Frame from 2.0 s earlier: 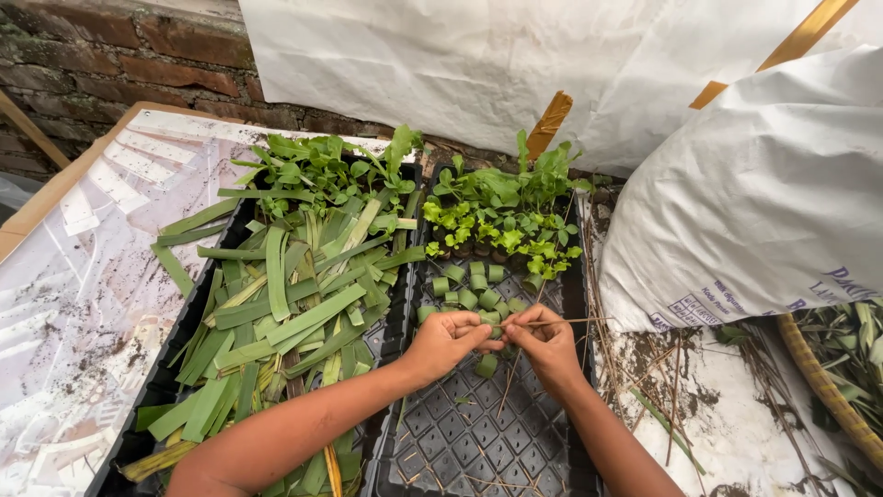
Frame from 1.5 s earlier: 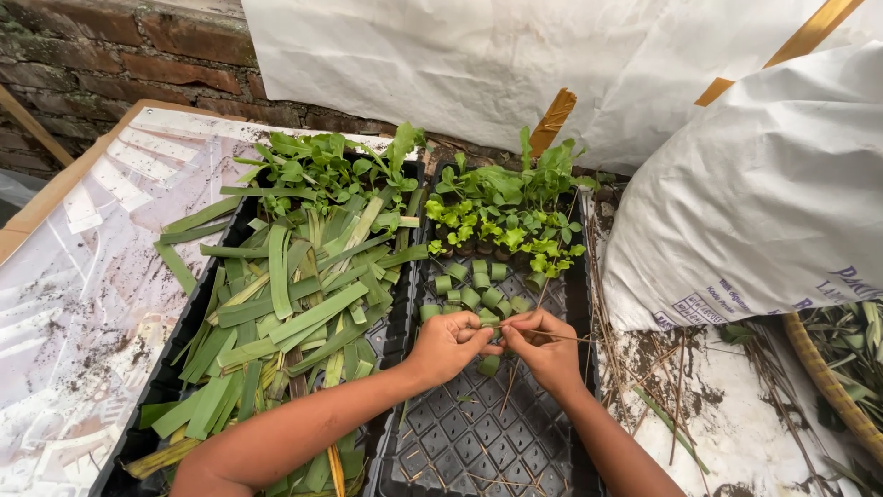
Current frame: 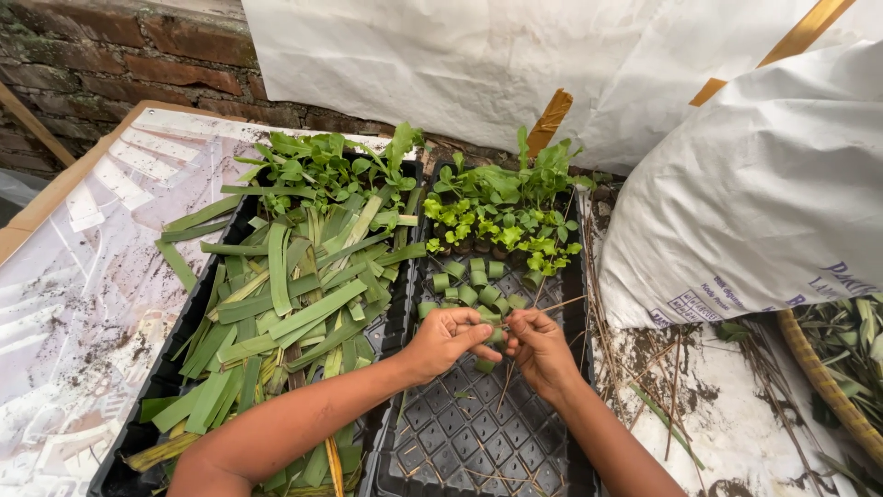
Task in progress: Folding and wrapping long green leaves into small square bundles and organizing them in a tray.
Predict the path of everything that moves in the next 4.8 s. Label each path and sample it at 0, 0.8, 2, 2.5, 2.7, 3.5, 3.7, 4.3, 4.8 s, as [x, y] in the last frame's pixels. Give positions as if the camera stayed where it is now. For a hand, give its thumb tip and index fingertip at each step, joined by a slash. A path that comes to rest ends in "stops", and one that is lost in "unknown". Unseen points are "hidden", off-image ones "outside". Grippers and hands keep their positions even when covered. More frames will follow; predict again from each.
rolled green leaf ring: [497, 335] [488, 315] hidden hidden hidden hidden hidden hidden hidden
thin brown stick: [549, 308] [545, 335] [577, 305] [576, 307] [575, 307] [542, 308] [537, 312] [544, 301] [539, 305]
green leaf strip: hidden hidden hidden hidden hidden [396, 280] [449, 309] [473, 339] [505, 338]
left hand: [489, 331]/[491, 333] [487, 322]/[493, 318] [442, 291]/[439, 286] [335, 317]/[340, 304] [330, 288]/[326, 304] [384, 280]/[388, 279] [468, 339]/[478, 335] [459, 346]/[471, 354] [506, 347]/[520, 337]
right hand: [513, 314]/[513, 317] [503, 320]/[501, 312] [525, 302]/[523, 297] [525, 302]/[521, 296] [526, 303]/[519, 298] [534, 312]/[515, 335] [499, 339]/[531, 353] [514, 321]/[544, 341] [499, 330]/[538, 355]

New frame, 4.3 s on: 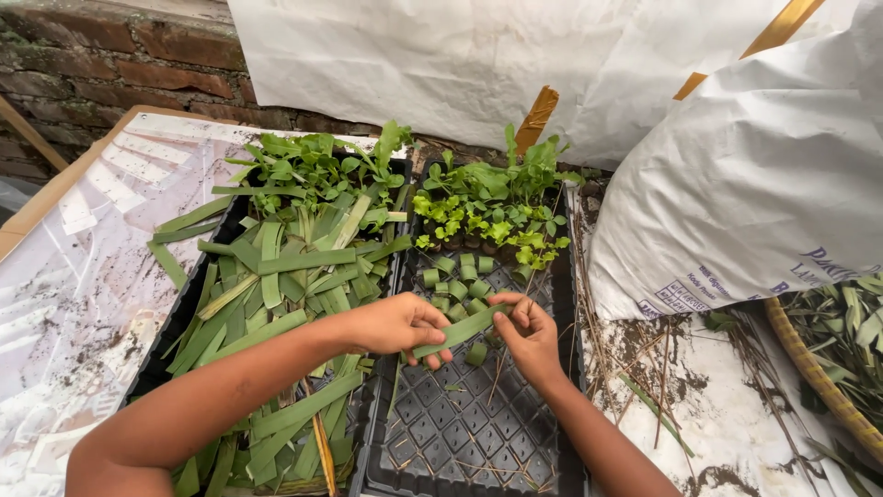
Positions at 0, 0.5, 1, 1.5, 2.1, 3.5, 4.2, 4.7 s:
thin brown stick: [526, 293] [521, 296] [523, 296] [523, 292] [525, 296] [534, 319] [530, 327] [536, 317]
green leaf strip: [457, 331] [487, 329] [484, 288] [491, 308] [479, 296] [474, 301] [473, 290] [483, 301]
left hand: [442, 337]/[454, 346] [486, 336]/[501, 327] [490, 301]/[492, 280] [489, 321]/[502, 311] [475, 307]/[481, 294] [472, 295]/[483, 292] [472, 300]/[468, 286] [479, 313]/[489, 302]
right hand: [497, 313]/[526, 332] [482, 322]/[521, 346] [485, 321]/[518, 346] [493, 318]/[524, 332] [487, 318]/[516, 333] [486, 316]/[485, 307] [482, 319]/[476, 315] [492, 308]/[491, 299]

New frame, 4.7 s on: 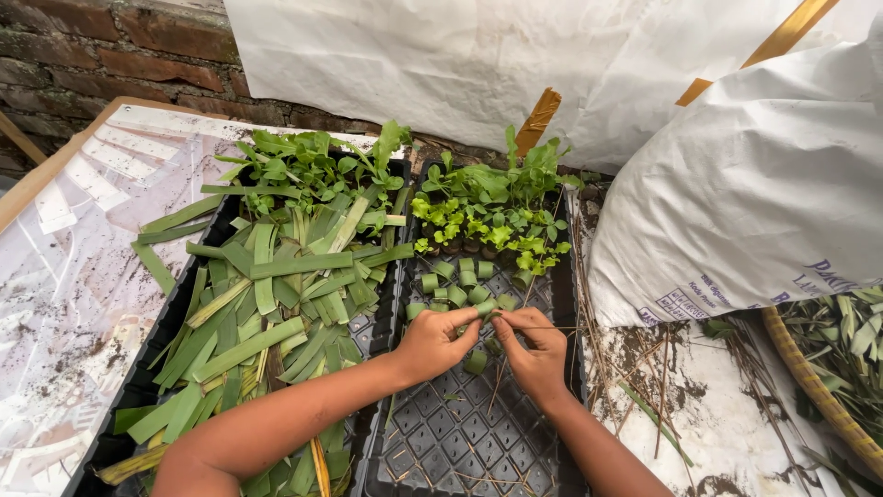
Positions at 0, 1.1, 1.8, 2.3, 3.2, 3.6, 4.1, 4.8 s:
thin brown stick: [541, 327] [539, 308] [540, 332] [541, 351] [527, 301] [526, 303] [544, 327] [544, 327]
left hand: [481, 322]/[491, 310] [480, 323]/[476, 343] [474, 319]/[478, 311] [478, 326]/[482, 316] [486, 331]/[467, 353] [488, 336]/[479, 353] [481, 325]/[482, 318] [480, 322]/[481, 320]
right hand: [495, 317]/[494, 308] [493, 321]/[493, 313] [497, 319]/[501, 321] [490, 323]/[497, 330] [491, 330]/[495, 335] [489, 327]/[496, 330] [498, 321]/[501, 322] [498, 322]/[502, 324]

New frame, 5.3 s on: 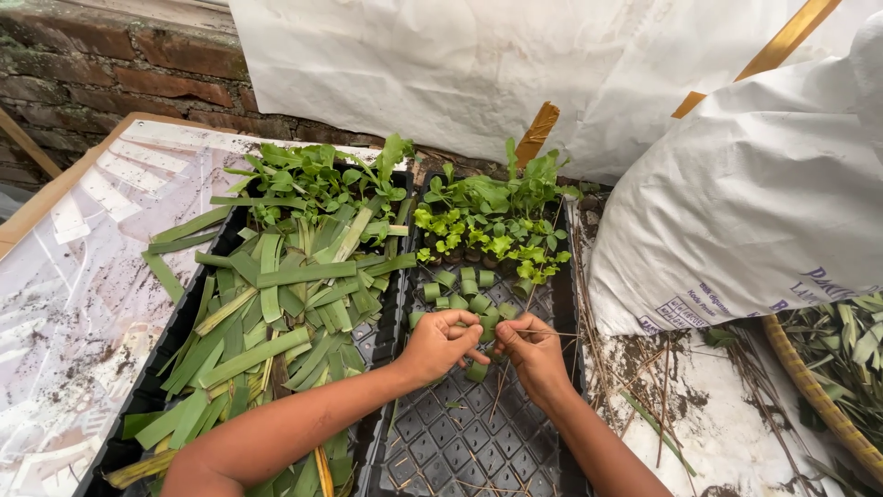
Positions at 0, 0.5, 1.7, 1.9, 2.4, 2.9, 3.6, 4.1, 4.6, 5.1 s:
thin brown stick: [548, 333] [547, 330] [544, 336] [527, 311] [547, 317] [544, 324] [545, 326] [530, 311] [531, 310] [513, 322]
green leaf strip: [488, 327] [489, 334] [487, 336] [486, 339] [492, 331] [465, 340] hidden hidden hidden hidden
broad green leaf strip: [308, 273] [308, 273] [308, 273] [308, 273] hidden hidden [325, 251] [414, 297] [485, 368] [474, 319]
left hand: [480, 331]/[483, 324] [482, 335]/[488, 329] [483, 334]/[483, 333] [486, 339]/[486, 337] [487, 336]/[487, 327] [467, 341]/[465, 339] [318, 269]/[310, 265] [417, 297]/[420, 300] [473, 388]/[478, 380] [478, 330]/[486, 321]
right hand: [500, 323]/[504, 327] [497, 326]/[504, 331] [496, 332]/[504, 329] [492, 335]/[496, 338] [508, 319]/[508, 320] [499, 322]/[501, 324] [499, 324]/[502, 325] [519, 327]/[507, 350] [513, 324]/[531, 361] [478, 361]/[510, 360]

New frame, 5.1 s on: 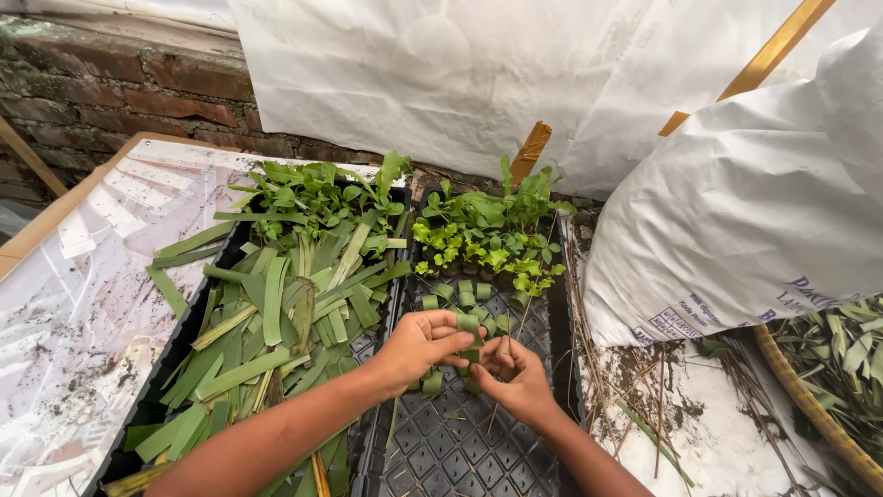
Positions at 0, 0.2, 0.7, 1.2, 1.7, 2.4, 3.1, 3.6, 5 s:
thin brown stick: [508, 331] [506, 333] [531, 314] [527, 316] [529, 317] [529, 320] stops
broad green leaf strip: [469, 327] [470, 329] [481, 314] hidden hidden hidden hidden hidden hidden
left hand: [474, 339]/[481, 331] [473, 336]/[482, 323] [455, 309]/[459, 332] [309, 302]/[288, 289] [302, 323]/[300, 317] [254, 277]/[268, 246] [325, 292]/[323, 263] [330, 283]/[305, 259] [271, 314]/[265, 299]
right hand: [474, 370]/[505, 369] [471, 373]/[503, 368] [503, 337]/[501, 334] [505, 335]/[526, 360] stops

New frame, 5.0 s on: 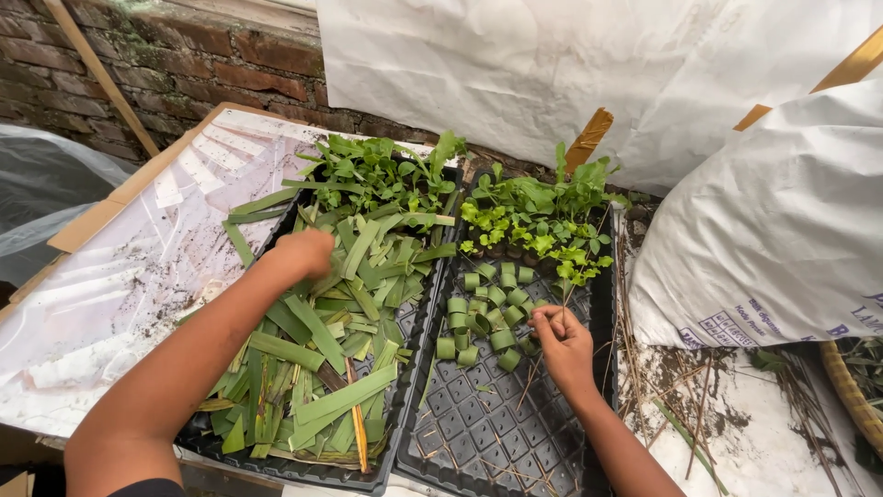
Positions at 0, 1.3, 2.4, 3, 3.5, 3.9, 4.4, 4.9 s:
thin brown stick: [566, 304] [561, 306] [563, 305] [562, 302] [560, 306] [556, 306] [546, 312] [536, 317]
green leaf strip: hidden hidden hidden hidden [394, 241] [523, 326] [518, 305] [513, 312]
left hand: [324, 272]/[319, 259] [328, 359]/[315, 285] [324, 249]/[320, 211] [377, 288]/[373, 267] [399, 222]/[396, 210] [511, 364]/[506, 369] [510, 334]/[511, 344] [516, 325]/[526, 316]
right hand: [539, 315]/[559, 344] [537, 317]/[558, 346] [539, 316]/[558, 345] [539, 314]/[559, 342] [533, 315]/[555, 343] [522, 331]/[545, 343] [553, 315]/[563, 339] [514, 336]/[543, 353]

